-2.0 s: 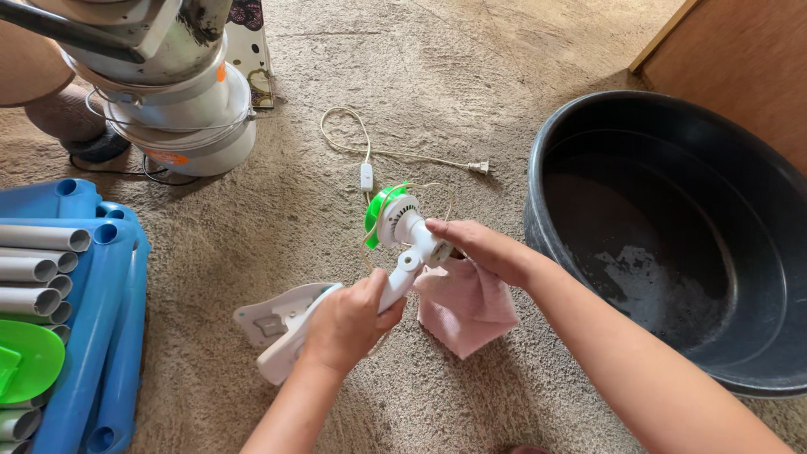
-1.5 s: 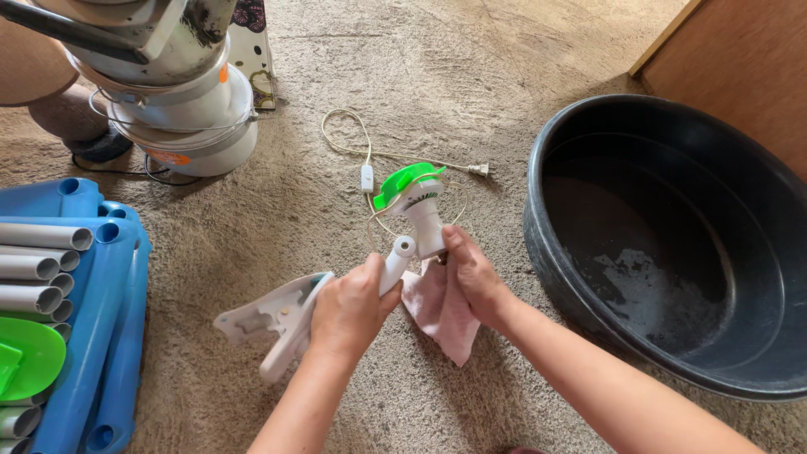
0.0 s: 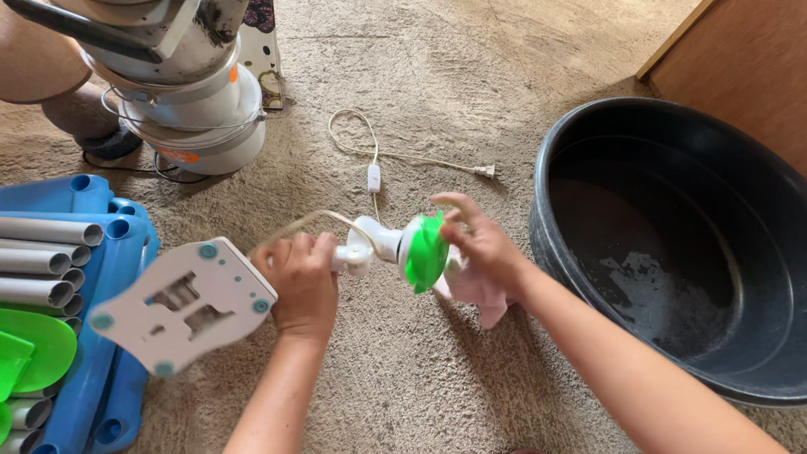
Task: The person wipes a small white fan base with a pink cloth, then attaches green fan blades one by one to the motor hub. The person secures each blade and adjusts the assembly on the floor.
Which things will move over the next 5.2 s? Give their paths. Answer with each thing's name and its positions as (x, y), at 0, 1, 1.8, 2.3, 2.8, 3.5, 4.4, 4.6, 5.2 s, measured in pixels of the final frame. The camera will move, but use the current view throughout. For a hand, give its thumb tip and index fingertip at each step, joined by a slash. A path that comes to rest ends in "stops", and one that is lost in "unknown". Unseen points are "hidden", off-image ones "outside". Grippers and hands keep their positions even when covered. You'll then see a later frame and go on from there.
small white fan with green hub: (340, 257) (343, 254) (363, 271) (364, 275) (362, 267) (354, 251) (399, 258) (394, 255) (400, 266)
pink cloth: (477, 288) (489, 278) (424, 295) (421, 296) (429, 235) (497, 239) (434, 275) (456, 272) (451, 271)
left hand: (337, 255)/(329, 246) (332, 249)/(340, 241) (353, 265)/(363, 253) (360, 271)/(365, 260) (335, 275)/(345, 254) (367, 268)/(340, 265) (403, 281)/(381, 274) (412, 274)/(397, 277) (417, 284)/(407, 283)
right hand: (442, 230)/(428, 202) (498, 200)/(497, 182) (403, 293)/(405, 252) (415, 296)/(403, 275) (440, 216)/(429, 216) (557, 210)/(537, 205) (426, 226)/(420, 220) (452, 213)/(436, 210) (428, 212)/(413, 220)

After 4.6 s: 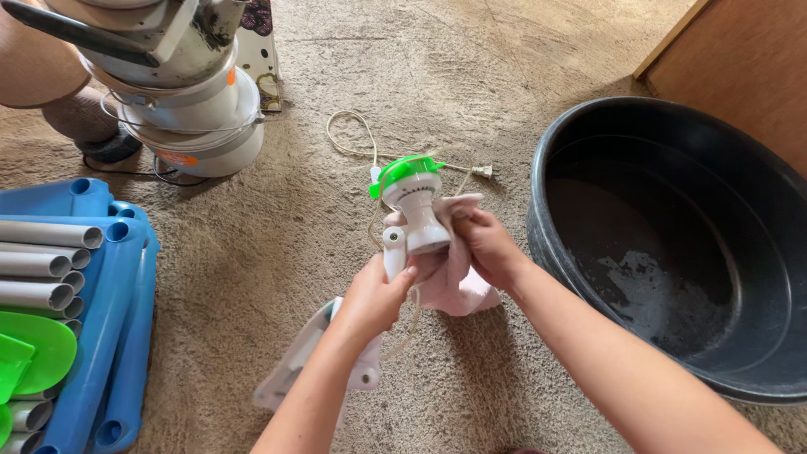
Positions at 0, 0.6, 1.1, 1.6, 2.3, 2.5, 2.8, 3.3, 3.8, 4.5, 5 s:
small white fan with green hub: (395, 255) (401, 265) (376, 295) (370, 294) (407, 297) (415, 301) (419, 303) (406, 310) (405, 311) (388, 285) (381, 284)
pink cloth: (456, 271) (451, 270) (447, 242) (447, 251) (436, 272) (442, 278) (457, 301) (449, 260) (452, 278) (446, 302) (447, 314)
left hand: (412, 273)/(398, 277) (418, 283)/(408, 283) (361, 246)/(389, 270) (348, 244)/(377, 270) (378, 245)/(406, 260) (388, 250)/(414, 269) (398, 249)/(423, 276) (404, 253)/(424, 282) (409, 260)/(418, 290) (387, 246)/(403, 275) (382, 242)/(398, 265)
right hand: (452, 212)/(437, 210) (428, 212)/(413, 220) (487, 189)/(455, 193) (478, 199)/(450, 199) (409, 226)/(404, 225) (407, 229)/(407, 231) (419, 231)/(423, 224) (450, 206)/(439, 203) (430, 228)/(427, 221) (411, 245)/(401, 244) (403, 252)/(386, 222)

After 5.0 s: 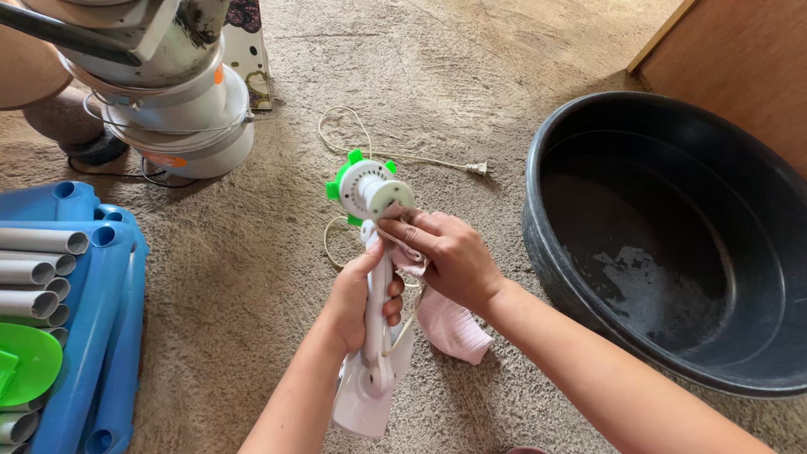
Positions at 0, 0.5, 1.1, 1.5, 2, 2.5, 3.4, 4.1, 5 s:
small white fan with green hub: (377, 284) (377, 302) (356, 297) (358, 277) (360, 276) (362, 276) (363, 273) stops
pink cloth: (444, 313) (442, 316) (440, 291) (442, 294) (439, 312) stops
left hand: (377, 241)/(394, 264) (379, 259)/(390, 283) (344, 255)/(369, 282) (375, 270)/(362, 278) (373, 270)/(367, 272) (375, 271)/(371, 275) (380, 270)/(370, 273) (380, 273)/(371, 273) (381, 265)/(372, 268)
right hand: (398, 250)/(380, 221) (407, 258)/(404, 244) (427, 222)/(419, 232) (422, 231)/(424, 228) (362, 254)/(360, 245) (374, 261)/(364, 245) (378, 261)/(366, 242) (382, 258)/(369, 244) (384, 255)/(367, 241)

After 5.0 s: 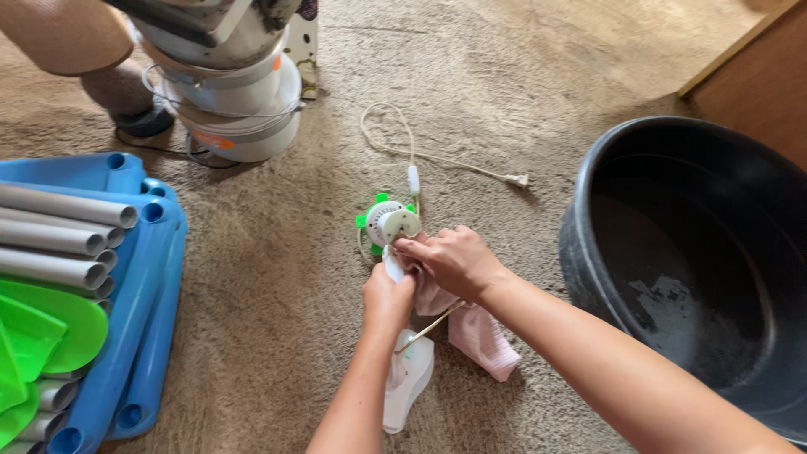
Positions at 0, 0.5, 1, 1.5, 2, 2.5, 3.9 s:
right hand: (416, 260)/(400, 245) (406, 257)/(396, 249) (421, 264)/(416, 254) (414, 265)/(405, 249) (418, 255)/(405, 246) (438, 250)/(435, 249) (435, 267)/(429, 261)

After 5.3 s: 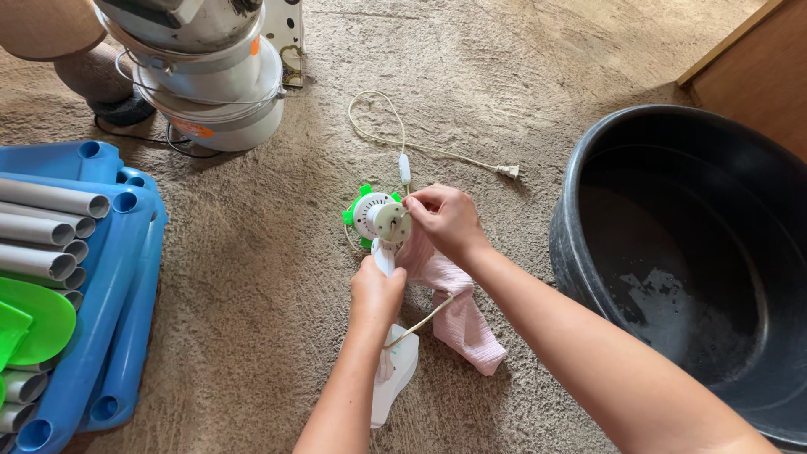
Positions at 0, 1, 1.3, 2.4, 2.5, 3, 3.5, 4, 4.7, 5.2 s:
small white fan with green hub: (383, 262) (438, 267) hidden outside outside (178, 206) (256, 329) hidden hidden (39, 243)
pink cloth: (454, 303) (378, 334) stops
left hand: (399, 269)/(383, 266) (419, 269)/(421, 265) (387, 225)/(376, 207) (259, 208)/(267, 184) (266, 216)/(273, 178) (313, 222)/(341, 189) (342, 275)/(360, 245) (350, 231)/(364, 212) (312, 205)/(319, 201) (319, 212)/(322, 196)
right hand: (410, 204)/(407, 200) (468, 179)/(431, 199) (471, 140)/(429, 150) (333, 236)/(313, 237) (342, 240)/(319, 235) (342, 262)/(339, 247) (375, 256)/(378, 258) (274, 250)/(250, 145) (294, 91)/(300, 147) (329, 70)/(319, 94)

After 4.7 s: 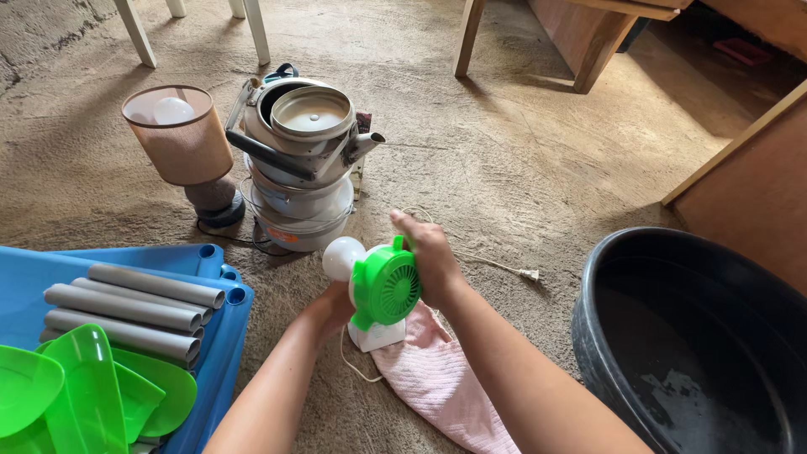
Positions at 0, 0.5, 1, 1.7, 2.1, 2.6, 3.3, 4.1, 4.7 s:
small white fan with green hub: (376, 290) (387, 312) (369, 343) (369, 343) (369, 343) (369, 343) (384, 294) stops
green fan blade: (23, 388) (23, 388) (23, 388) (4, 375) outside (529, 125) (496, 240) (492, 254) (481, 259)
left hand: (376, 289)/(379, 286) (389, 295)/(388, 282) (342, 294)/(356, 265) (110, 357)/(41, 337) (91, 251)/(25, 190) (452, 284)/(432, 187) (390, 286)/(395, 250) (402, 293)/(375, 223) (403, 299)/(378, 237)
right hand: (396, 214)/(397, 250) (431, 207)/(416, 217) (365, 236)/(367, 225) (272, 281)/(264, 266) (319, 215)/(307, 200) (508, 161)/(500, 137) (502, 236)/(490, 227) (480, 246)/(464, 237) (452, 251)/(454, 244)

